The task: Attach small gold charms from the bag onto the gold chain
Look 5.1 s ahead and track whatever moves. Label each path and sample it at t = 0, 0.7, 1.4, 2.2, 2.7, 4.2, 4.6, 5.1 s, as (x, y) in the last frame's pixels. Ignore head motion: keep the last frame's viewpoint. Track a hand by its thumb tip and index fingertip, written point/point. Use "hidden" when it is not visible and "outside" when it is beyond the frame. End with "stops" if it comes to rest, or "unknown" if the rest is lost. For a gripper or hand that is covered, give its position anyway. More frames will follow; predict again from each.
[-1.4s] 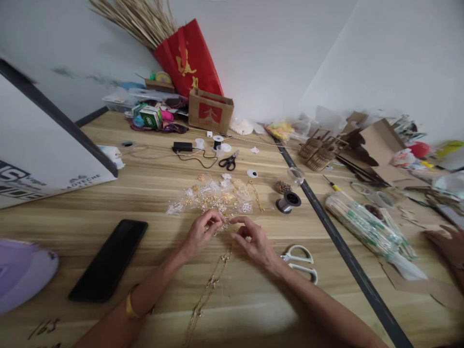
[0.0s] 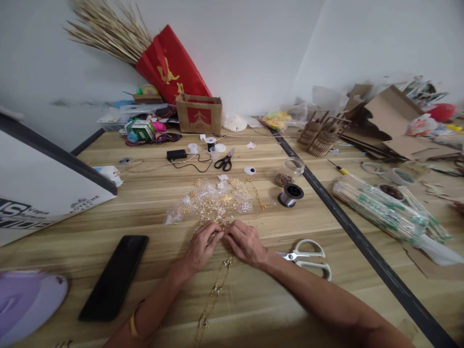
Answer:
left hand: (222, 233)/(221, 238) (222, 233)/(222, 237) (237, 231)/(237, 234) (226, 231)/(227, 238) (225, 232)/(226, 237) (224, 232)/(225, 239) (223, 227)/(224, 232) (247, 225)/(248, 231)
right hand: (226, 236)/(224, 237) (228, 233)/(225, 234) (243, 216)/(239, 213) (271, 218)/(269, 222) (274, 220)/(272, 223) (261, 221)/(263, 226) (263, 224)/(263, 227) (263, 227)/(264, 229)

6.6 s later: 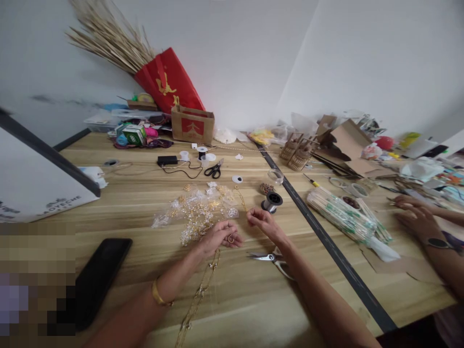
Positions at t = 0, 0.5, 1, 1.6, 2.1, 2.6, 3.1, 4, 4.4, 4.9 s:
left hand: (240, 227)/(236, 232) (240, 232)/(233, 235) (239, 237)/(232, 239) (237, 236)/(230, 239) (229, 235)/(223, 240) (227, 239)/(221, 244) (226, 240)/(219, 244) (225, 238)/(221, 242) (223, 235)/(218, 239) (221, 234)/(216, 238)
right hand: (247, 217)/(250, 221) (247, 214)/(249, 220) (247, 214)/(250, 219) (246, 215)/(249, 220) (241, 222)/(238, 216) (223, 237)/(219, 237) (221, 239)/(221, 241) (223, 238)/(223, 243) (229, 232)/(223, 231) (225, 237)/(224, 241)

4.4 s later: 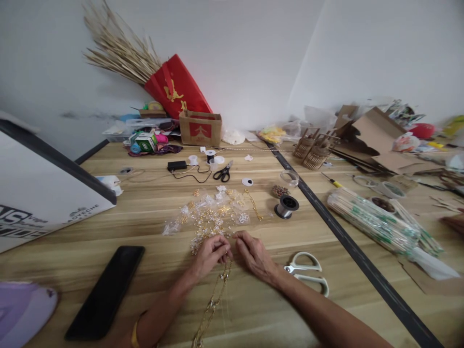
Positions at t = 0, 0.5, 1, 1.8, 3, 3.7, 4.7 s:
right hand: (240, 241)/(233, 240) (236, 247)/(235, 251) (236, 248)/(237, 252) (241, 243)/(239, 235) (232, 250)/(233, 255) (229, 250)/(232, 249) (232, 248)/(233, 251)

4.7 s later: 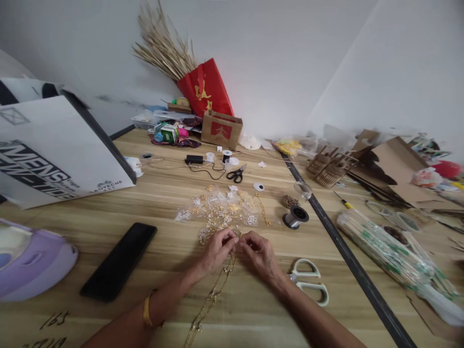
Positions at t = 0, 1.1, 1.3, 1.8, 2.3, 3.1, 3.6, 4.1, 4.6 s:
left hand: (240, 238)/(236, 245) (236, 238)/(232, 242) (235, 240)/(233, 246) (233, 239)/(232, 246) stops

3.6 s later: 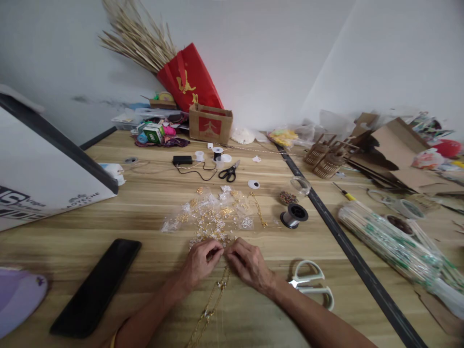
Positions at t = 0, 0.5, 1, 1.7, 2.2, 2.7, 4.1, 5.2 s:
left hand: (221, 249)/(221, 255) (223, 251)/(224, 255) (222, 251)/(224, 256) (221, 249)/(223, 254) (214, 234)/(215, 239) (220, 220)/(222, 220) (208, 236)/(207, 243) (211, 236)/(210, 240)

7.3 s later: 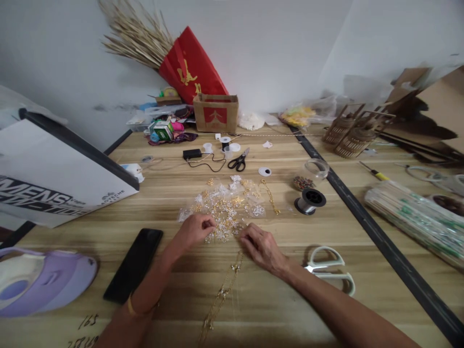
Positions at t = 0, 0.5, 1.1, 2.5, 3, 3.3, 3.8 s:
small gold charm: hidden hidden (215, 236) (218, 226) (221, 223) (228, 229) (235, 235)
left hand: (214, 228)/(215, 230) (213, 242)/(216, 242) (212, 237)/(215, 239) (217, 226)/(218, 231) (222, 224)/(221, 228) (231, 229)/(228, 233) (237, 236)/(235, 240)

